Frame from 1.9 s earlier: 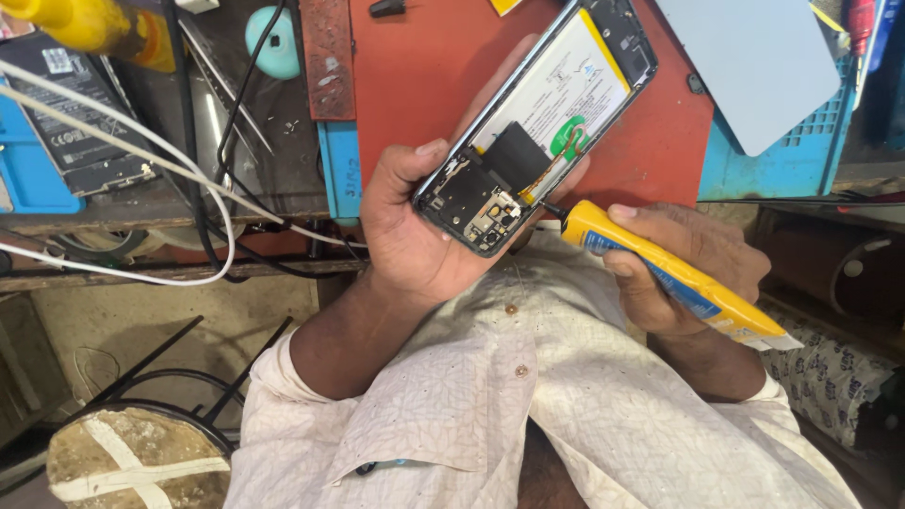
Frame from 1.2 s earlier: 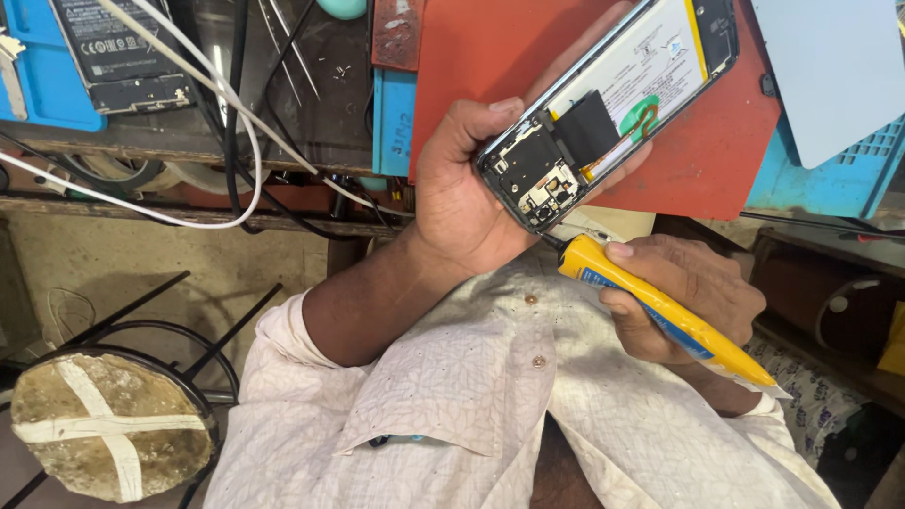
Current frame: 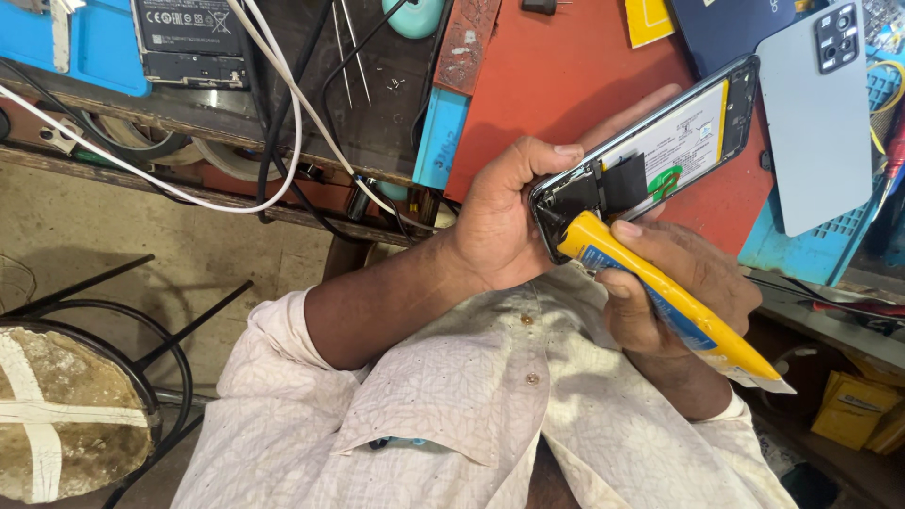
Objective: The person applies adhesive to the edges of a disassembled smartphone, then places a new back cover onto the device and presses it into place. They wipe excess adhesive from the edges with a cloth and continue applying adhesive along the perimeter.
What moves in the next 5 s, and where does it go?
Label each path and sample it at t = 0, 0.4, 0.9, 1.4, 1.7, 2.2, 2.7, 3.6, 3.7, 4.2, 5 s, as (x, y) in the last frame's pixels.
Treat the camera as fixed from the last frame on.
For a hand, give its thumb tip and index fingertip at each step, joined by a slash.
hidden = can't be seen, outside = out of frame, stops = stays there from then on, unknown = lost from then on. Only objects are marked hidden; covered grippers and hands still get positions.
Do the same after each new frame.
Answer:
opened smartphone body: (648, 156) (654, 160) (653, 182) (656, 170) (653, 167) (658, 163) (666, 147) (543, 126) (533, 128) (623, 142) (625, 140)
yellow adhesive tube: (665, 300) (774, 320) outside outside outside stops
light blue phone back cover: (817, 120) (817, 120) (817, 120) (817, 120) (837, 99) (844, 144) (828, 256) (632, 141) (617, 143) (607, 143) (609, 146)
left hand: (568, 148)/(656, 119) (568, 138)/(663, 106) (575, 86)/(669, 122) (536, 177)/(570, 78) (513, 165)/(564, 74) (517, 154)/(566, 67) (521, 124)/(585, 55) (471, 89)/(574, 55) (468, 83)/(573, 53) (464, 88)/(568, 57) (546, 148)/(564, 54)
right hand: (610, 257)/(629, 221) (749, 307)/(751, 248) outside outside (818, 157)/outside (902, 148)/outside outside (593, 217)/(571, 105) (578, 219)/(562, 97) (568, 225)/(571, 77) (578, 225)/(581, 79)

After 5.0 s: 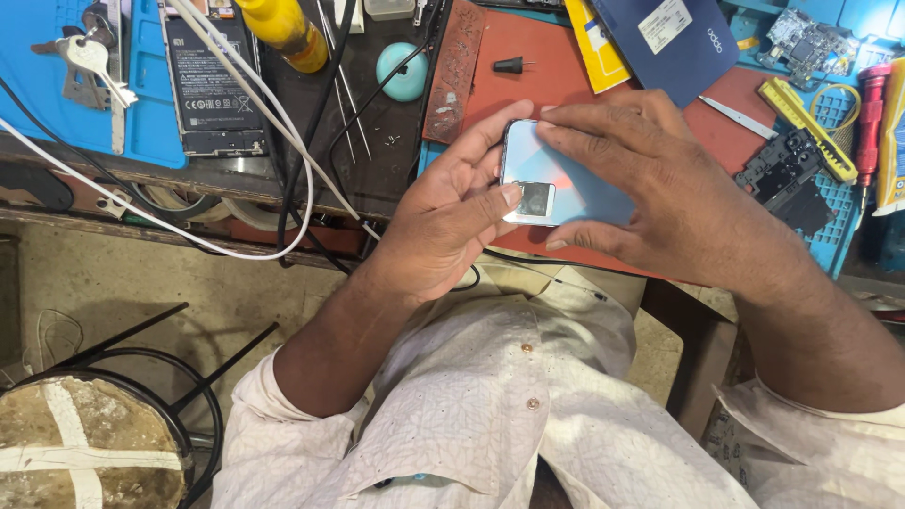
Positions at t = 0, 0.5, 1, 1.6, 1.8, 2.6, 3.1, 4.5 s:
opened smartphone body: (587, 177) (601, 182) (621, 174) (641, 169) (623, 158) (609, 158) (609, 171) (705, 282)
light blue phone back cover: (583, 180) (595, 180) (602, 172) (615, 168) (602, 158) (590, 157) (589, 170) (678, 280)
left hand: (518, 188)/(530, 108) (518, 189)/(528, 108) (533, 198)/(522, 111) (544, 224)/(524, 141) (539, 217)/(514, 135) (526, 209)/(500, 124) (528, 204)/(506, 110) (705, 261)/(698, 255)
right hand: (556, 253)/(541, 130) (615, 245)/(653, 97) (681, 250)/(718, 164) (711, 216)/(769, 146) (716, 205)/(809, 170) (754, 227)/(804, 211) (739, 258)/(753, 252) (755, 252)/(757, 206)

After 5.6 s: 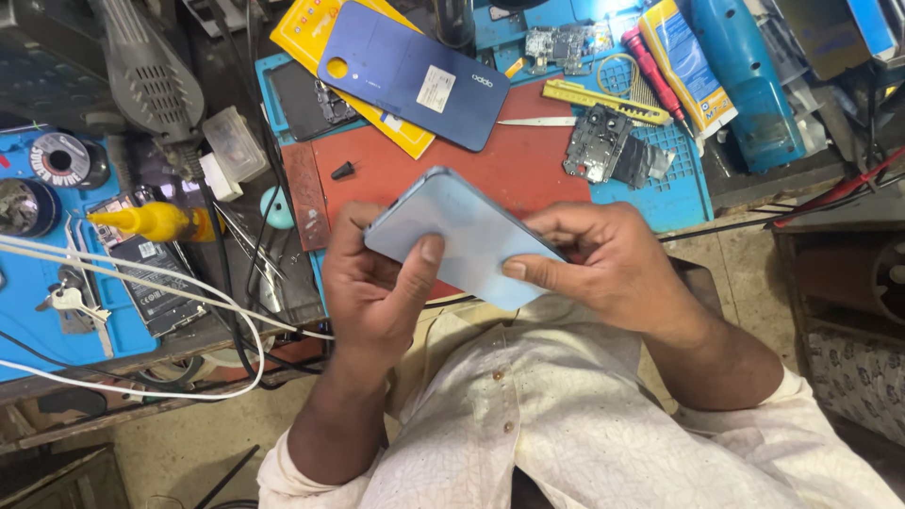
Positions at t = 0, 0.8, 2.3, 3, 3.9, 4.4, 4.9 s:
opened smartphone body: (467, 238) (501, 205) (497, 210) (493, 209) (489, 205) (482, 207) (495, 219)
light blue phone back cover: (467, 240) (497, 216) (492, 225) (491, 221) (489, 211) (499, 232) (509, 242)
left hand: (436, 238)/(417, 213) (451, 220)/(447, 199) (458, 211)/(447, 168) (444, 198)/(441, 162) (452, 221)/(436, 155) (445, 197)/(418, 132) (422, 156)/(401, 117)
right hand: (511, 269)/(500, 244) (528, 212)/(536, 174) (491, 195)/(493, 152) (501, 176)/(497, 149) (505, 194)/(507, 124) (508, 195)/(506, 162) (520, 216)/(520, 191)

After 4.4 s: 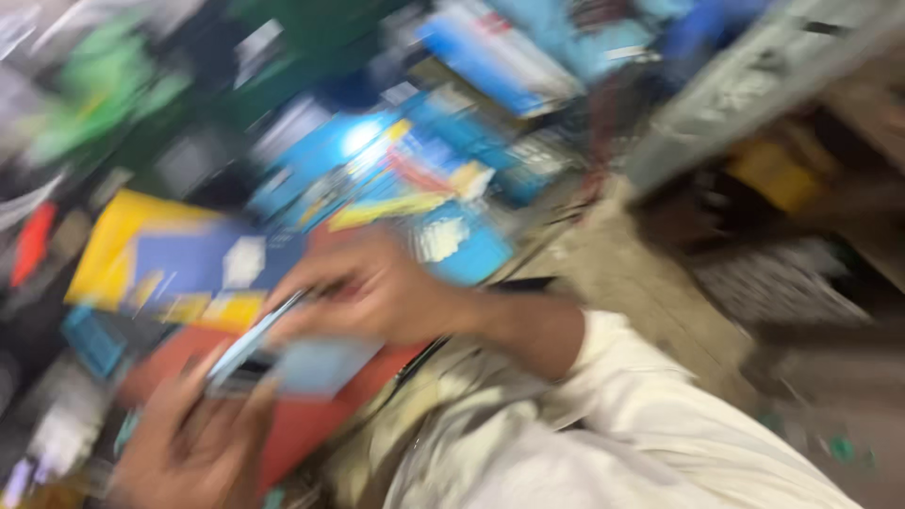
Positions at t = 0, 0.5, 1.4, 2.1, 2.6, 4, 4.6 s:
opened smartphone body: (290, 353) (302, 358) (318, 344) (304, 358) (305, 363) (371, 295) (317, 341)
light blue phone back cover: (314, 365) (325, 369) (320, 349) (305, 363) (321, 362) (375, 297) (318, 345)
left hand: (262, 357)/(207, 323) (225, 336)/(188, 318) (291, 394)/(267, 381) (290, 365)/(277, 345) (293, 373)/(277, 350) (331, 415)/(309, 418) (270, 386)/(249, 375)
right hand: (298, 338)/(285, 314) (297, 358)/(291, 338) (369, 347)/(361, 332) (292, 358)/(267, 321) (285, 351)/(284, 335) (219, 487)/(134, 383) (376, 299)/(370, 286)

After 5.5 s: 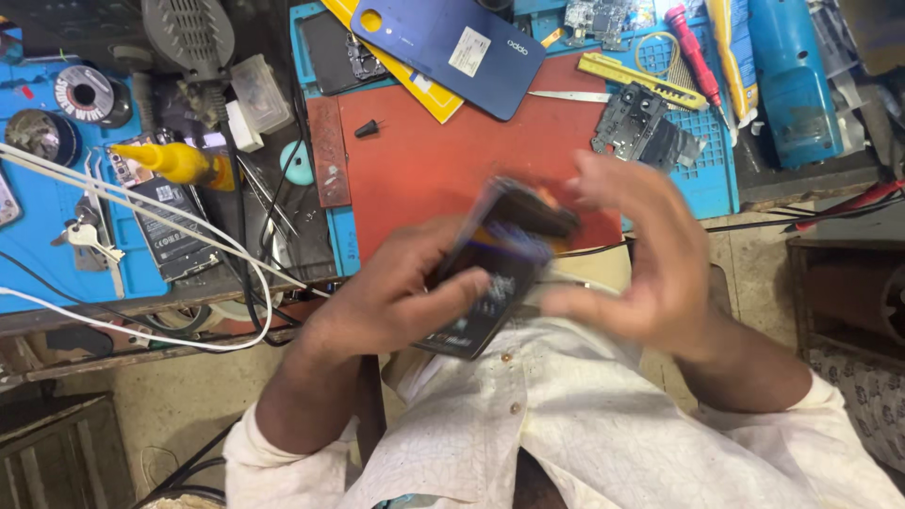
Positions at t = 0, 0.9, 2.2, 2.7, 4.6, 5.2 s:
opened smartphone body: (488, 271) (516, 214) (475, 184) (459, 185) (465, 178) (465, 178)
yellow adhesive tube: (728, 57) (728, 57) (728, 57) (728, 57) (426, 272) (486, 295)
black replacement screen with printed film: (495, 269) (569, 208) (542, 174) (541, 153) stops
small white cloth scrap: hidden hidden hidden hidden (845, 51) (499, 255)
left hand: (481, 284)/(500, 245) (554, 323)/(535, 112) (439, 243)/(391, 145) (447, 242)/(393, 142) (412, 259)/(446, 214) (461, 308)/(484, 266)
right hand: (541, 313)/(536, 242) (466, 348)/(466, 214) (568, 224)/(536, 117) (725, 83)/(770, 55) (849, 51)/(848, 42) (518, 254)/(508, 251)

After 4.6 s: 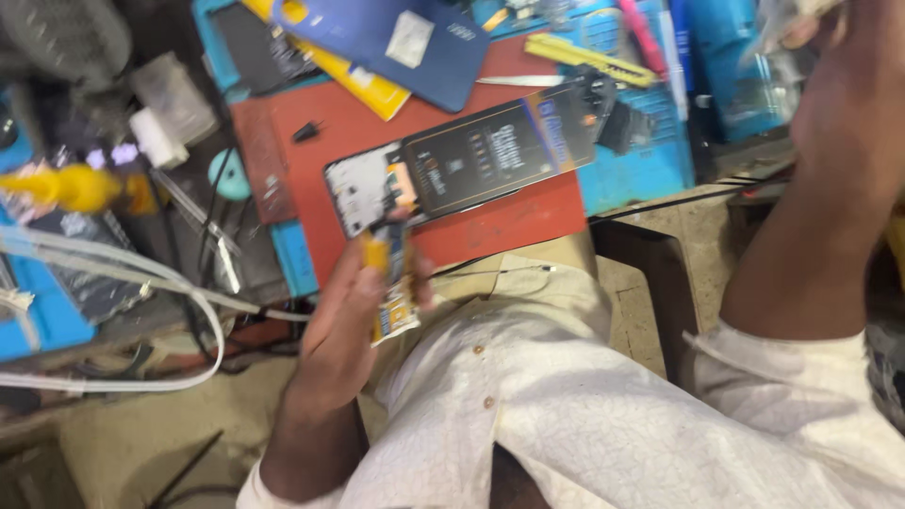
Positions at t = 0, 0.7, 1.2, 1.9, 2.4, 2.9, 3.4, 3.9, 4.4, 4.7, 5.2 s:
yellow adhesive tube: (389, 280) (453, 297) (455, 309) (406, 325) (487, 290) (568, 161) (523, 187) (524, 192) (523, 198) (517, 197) (509, 188)
small white cloth scrap: (785, 21) (465, 262) (505, 270) hidden hidden hidden hidden hidden hidden hidden hidden
left hand: (371, 276)/(404, 220) (432, 323)/(451, 274) (458, 337)/(457, 269) (379, 376)/(359, 305) (409, 366)/(368, 319) (350, 283)/(223, 226) (352, 278)/(230, 212) (354, 278)/(234, 206) (352, 279)/(227, 208) (353, 281)/(221, 207) (348, 279)/(206, 208)
right hand: (790, 21)/(787, 12) (485, 258)/(475, 257) (526, 277)/(527, 254) (525, 260)/(545, 196) (493, 284)/(483, 253) (459, 181)/(447, 187) (367, 212)/(367, 196) (370, 212)/(368, 197) (363, 212)/(359, 201) (359, 212)/(351, 199) (350, 204)/(345, 189)

